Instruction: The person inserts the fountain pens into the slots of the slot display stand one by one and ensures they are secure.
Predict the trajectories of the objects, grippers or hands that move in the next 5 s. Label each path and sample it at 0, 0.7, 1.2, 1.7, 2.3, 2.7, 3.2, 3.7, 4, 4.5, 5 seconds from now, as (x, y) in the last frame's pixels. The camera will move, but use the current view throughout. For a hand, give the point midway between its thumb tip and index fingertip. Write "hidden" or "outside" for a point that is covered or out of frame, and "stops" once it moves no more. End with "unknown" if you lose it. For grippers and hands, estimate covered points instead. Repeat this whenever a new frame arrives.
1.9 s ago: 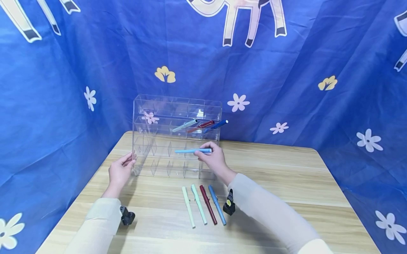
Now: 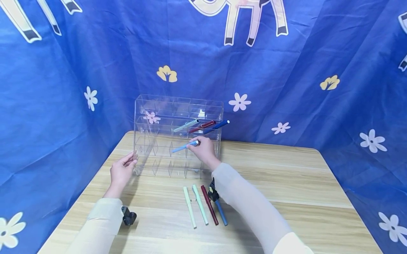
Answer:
right hand: (177, 145) (178, 144) (179, 146) (180, 145) (180, 144) (180, 144) (181, 144) (198, 145) (206, 155) (208, 174) (206, 189)

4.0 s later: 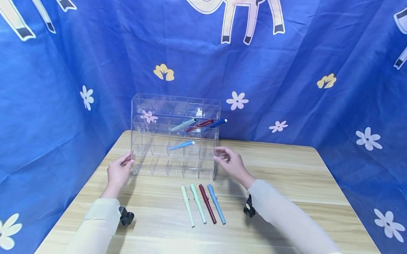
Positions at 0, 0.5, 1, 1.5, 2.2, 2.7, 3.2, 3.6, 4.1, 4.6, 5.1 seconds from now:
grey-blue fountain pen: (216, 204) (216, 204) (216, 204) (216, 204) (220, 200) (221, 191) (215, 174) (217, 154) (213, 143) (203, 142) (199, 144)
right hand: (204, 154) (206, 173) (204, 188) (201, 196) (203, 195) (205, 184) (207, 168) (212, 152) (209, 141) (196, 139) (190, 141)

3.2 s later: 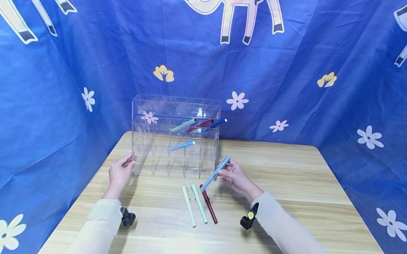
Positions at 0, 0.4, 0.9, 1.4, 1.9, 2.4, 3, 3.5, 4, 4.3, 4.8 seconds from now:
grey-blue fountain pen: (216, 174) (217, 154) (213, 143) (203, 142) (200, 144) stops
right hand: (208, 168) (213, 152) (209, 141) (196, 139) (191, 141) (189, 143) (191, 143) (194, 143) (194, 144) (195, 143) (209, 148)

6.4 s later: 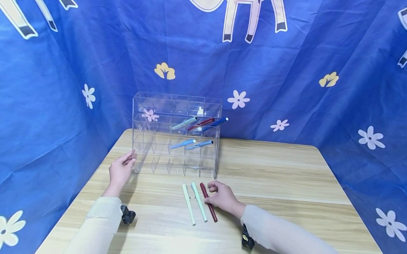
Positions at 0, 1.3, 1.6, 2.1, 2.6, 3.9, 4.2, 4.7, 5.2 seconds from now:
dark red fountain pen: (209, 202) (212, 191) (213, 180) (226, 153) (231, 145) (215, 145) stops
right hand: (195, 194) (199, 183) (205, 175) (221, 151) (228, 142) (209, 144) stops

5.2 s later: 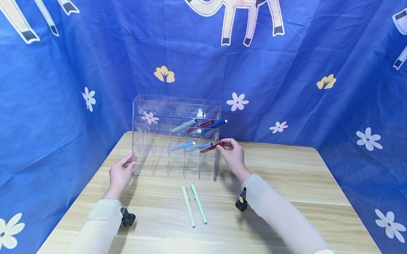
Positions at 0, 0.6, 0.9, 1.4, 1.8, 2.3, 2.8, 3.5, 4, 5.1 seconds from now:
mint green fountain pen: (199, 204) (199, 204) (199, 204) (199, 204) (199, 204) (199, 204) (199, 204) (199, 203) (200, 203) (197, 190)
right hand: (209, 144) (208, 144) (207, 144) (207, 144) (211, 147) (213, 172) (198, 187) (184, 194) (184, 197) (186, 181)

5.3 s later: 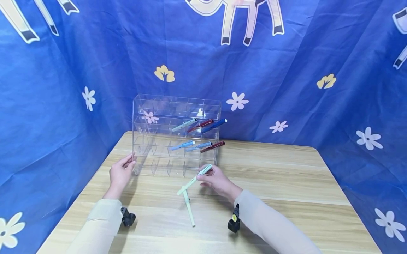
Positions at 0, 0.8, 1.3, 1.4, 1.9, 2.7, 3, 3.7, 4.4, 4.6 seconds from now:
mint green fountain pen: (195, 180) (199, 161) (197, 164) stops
right hand: (187, 175) (194, 161) (190, 163) (189, 164) (187, 165) (191, 167) (193, 164) (194, 165) (202, 173) (200, 180)

